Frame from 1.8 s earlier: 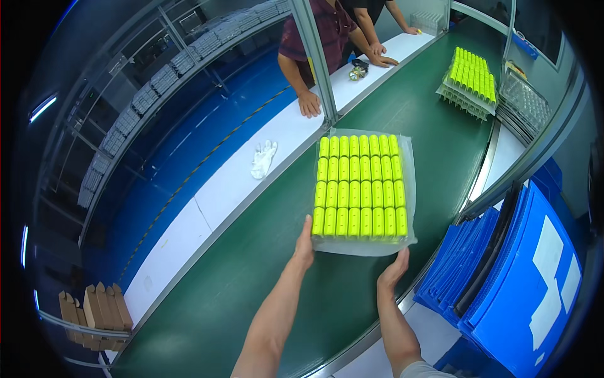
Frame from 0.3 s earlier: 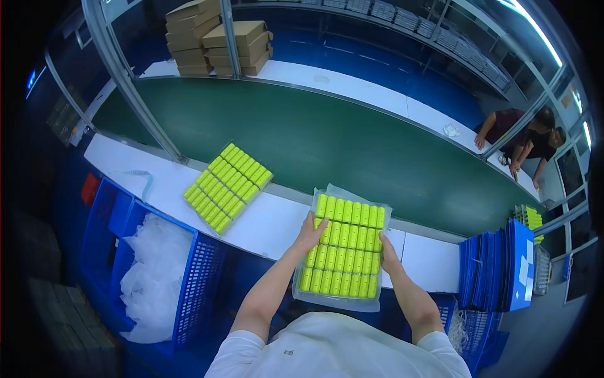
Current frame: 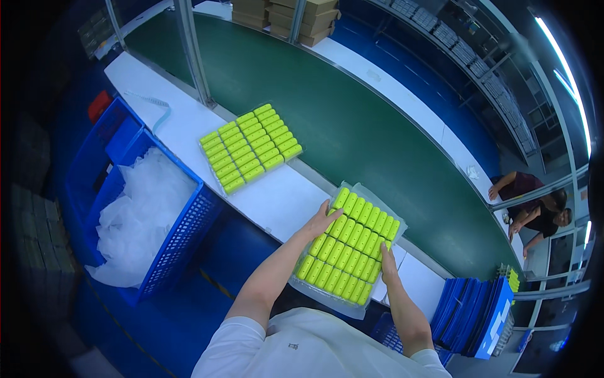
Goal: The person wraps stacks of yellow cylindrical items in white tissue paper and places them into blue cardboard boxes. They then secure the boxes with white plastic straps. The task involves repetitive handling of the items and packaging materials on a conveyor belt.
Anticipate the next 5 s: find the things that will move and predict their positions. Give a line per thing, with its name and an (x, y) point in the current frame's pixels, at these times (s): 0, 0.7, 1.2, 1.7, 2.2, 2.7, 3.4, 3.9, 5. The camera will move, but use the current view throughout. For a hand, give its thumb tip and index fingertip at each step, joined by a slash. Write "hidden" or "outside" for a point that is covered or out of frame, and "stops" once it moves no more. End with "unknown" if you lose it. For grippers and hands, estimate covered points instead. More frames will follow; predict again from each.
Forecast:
stack of trays of yellow cylinders: (347, 248) (349, 244) (354, 243) (354, 231) (336, 222) stops
white tissue sheet: hidden hidden hidden hidden hidden hidden (115, 168) (111, 161) (247, 182)
left hand: (346, 215)/(332, 199) (318, 239)/(316, 228) (338, 242)/(333, 229) (293, 211)/(292, 211) (295, 208)/(293, 206) (179, 188)/(179, 188) (105, 170)/(108, 168) (107, 163)/(110, 166) (192, 147)/(196, 144)
right hand: (384, 242)/(380, 241) (400, 269)/(382, 269) (377, 275)/(362, 273) (408, 274)/(400, 275) (378, 262)/(370, 256) (346, 284)/(345, 287) (234, 240)/(239, 238) (133, 189)/(137, 162) (286, 201)/(280, 198)

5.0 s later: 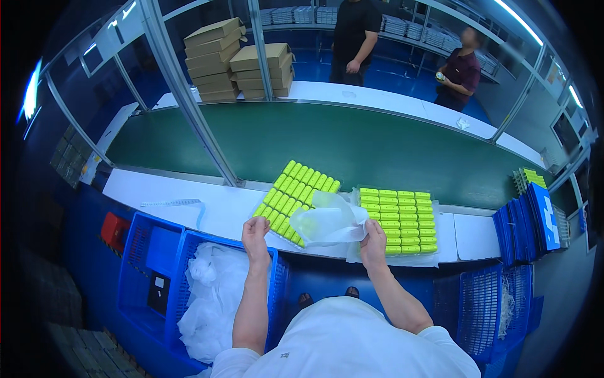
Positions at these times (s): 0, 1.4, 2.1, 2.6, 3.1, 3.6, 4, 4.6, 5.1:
white tissue sheet: (328, 223) (336, 211) (374, 217) (392, 222) (389, 223) (392, 222) (391, 226) (396, 228) (396, 228)
left hand: (265, 219)/(262, 216) (282, 219)/(282, 213) (321, 238)/(315, 233) (383, 228)/(379, 214) (389, 222)/(378, 204) (387, 224)/(377, 206) (389, 223)/(377, 206) (276, 238)/(266, 240) (266, 238)/(268, 237)
right hand: (365, 221)/(359, 221) (382, 222)/(377, 221) (417, 215)/(414, 218) (426, 217)/(423, 221) (430, 220)/(428, 223) (431, 213)/(436, 202) (419, 218)/(425, 204) (348, 177)/(348, 173) (336, 177)/(334, 178)

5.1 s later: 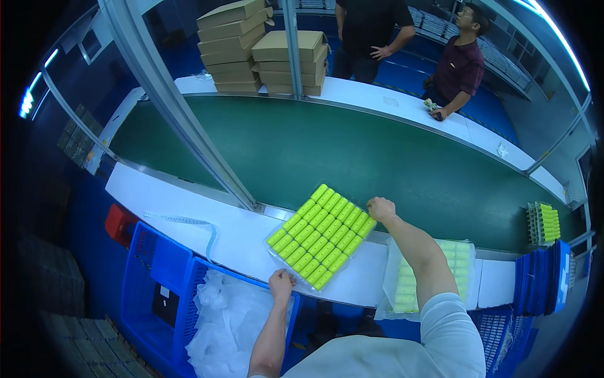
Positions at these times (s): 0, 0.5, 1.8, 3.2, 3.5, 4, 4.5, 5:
stack of trays of yellow cylinders: (430, 277) (430, 277) (423, 276) (428, 271) (432, 273) (421, 274) stops
clear tray of yellow cylinders: (322, 236) (388, 235) (431, 268) (437, 264) (441, 265) (427, 268) stops
left hand: (285, 272)/(287, 269) (312, 243)/(316, 240) (370, 260)/(369, 263) (373, 248)/(386, 248) (382, 275)/(392, 268) (368, 273)/(374, 274) (356, 295)/(352, 291) (234, 328)/(231, 326)
right hand: (373, 209)/(369, 208) (450, 241)/(445, 239) (465, 288)/(456, 285) (435, 301)/(425, 298) (464, 283)/(457, 280) (450, 298)/(440, 295) (447, 308)/(438, 306) (373, 347)/(375, 343)

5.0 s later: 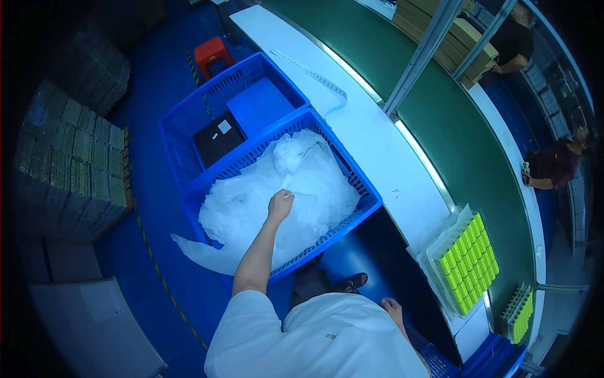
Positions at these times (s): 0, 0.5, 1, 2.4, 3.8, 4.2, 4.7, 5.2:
white tissue sheet: (290, 180) (320, 180) (410, 226) (468, 261) (474, 284) stops
tissue-lined trays of yellow cylinders: (518, 315) (518, 315) (518, 315) (518, 315) (518, 315) (510, 301) (515, 282) (513, 280)
left hand: (293, 198)/(289, 195) (319, 175)/(321, 160) (369, 209)/(368, 198) (459, 264)/(468, 242) (509, 286)/(508, 272) (504, 280)/(492, 278) (513, 254)/(507, 257) (515, 259)/(508, 262)
right hand: (384, 300)/(384, 299) (322, 195)/(332, 175) (432, 242)/(428, 238) (470, 297)/(470, 292) (496, 328)/(492, 324) (497, 329)/(494, 322) (496, 311)/(495, 306) (510, 299)/(502, 294)

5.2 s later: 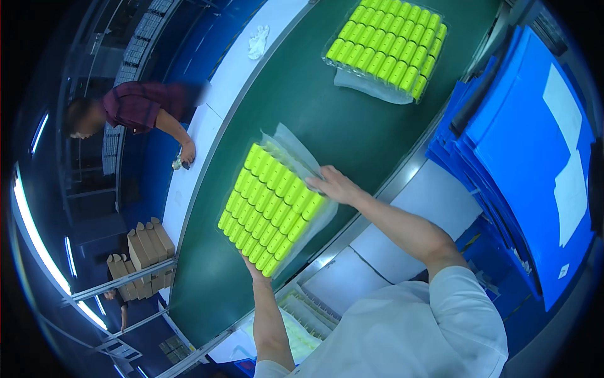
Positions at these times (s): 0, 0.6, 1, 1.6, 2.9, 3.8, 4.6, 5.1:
tissue-lined trays of yellow cylinders: (273, 206) (260, 210) (258, 213) (260, 210) (249, 217) (246, 220) (235, 227) (219, 252)
left hand: (242, 245)/(256, 232) (246, 248)/(261, 235) (242, 253)/(260, 240) (241, 253)/(257, 244) (237, 265)/(248, 248) (238, 269)/(248, 254) (226, 278)/(234, 262) (220, 310)/(223, 291)
right hand: (308, 181)/(316, 174) (273, 161)/(287, 161) (266, 163)/(286, 162) (270, 159)/(292, 161) (248, 168)/(268, 174) (260, 168)/(275, 165) (246, 189)/(254, 184) (227, 209)/(233, 205)

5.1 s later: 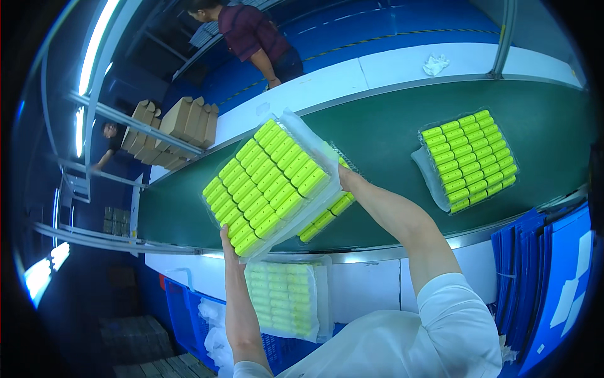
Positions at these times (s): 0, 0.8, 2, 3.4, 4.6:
stack of trays of yellow cylinders: (285, 299) (285, 299) (285, 299) (333, 280) (451, 260)
tissue-lined trays of yellow cylinders: (268, 185) (260, 196) (240, 266) (326, 270) (486, 265)
clear tray of yellow cylinders: (326, 200) (326, 200) (326, 200) (326, 200) (258, 185)
left hand: (225, 226)/(239, 215) (187, 232)/(218, 220) (203, 267)/(222, 265) (272, 274)/(295, 275) (271, 234)/(266, 225)
right hand: (311, 164)/(311, 166) (371, 157)/(357, 147) (301, 278)/(309, 277) (381, 311)/(365, 306) (366, 312)/(368, 312)

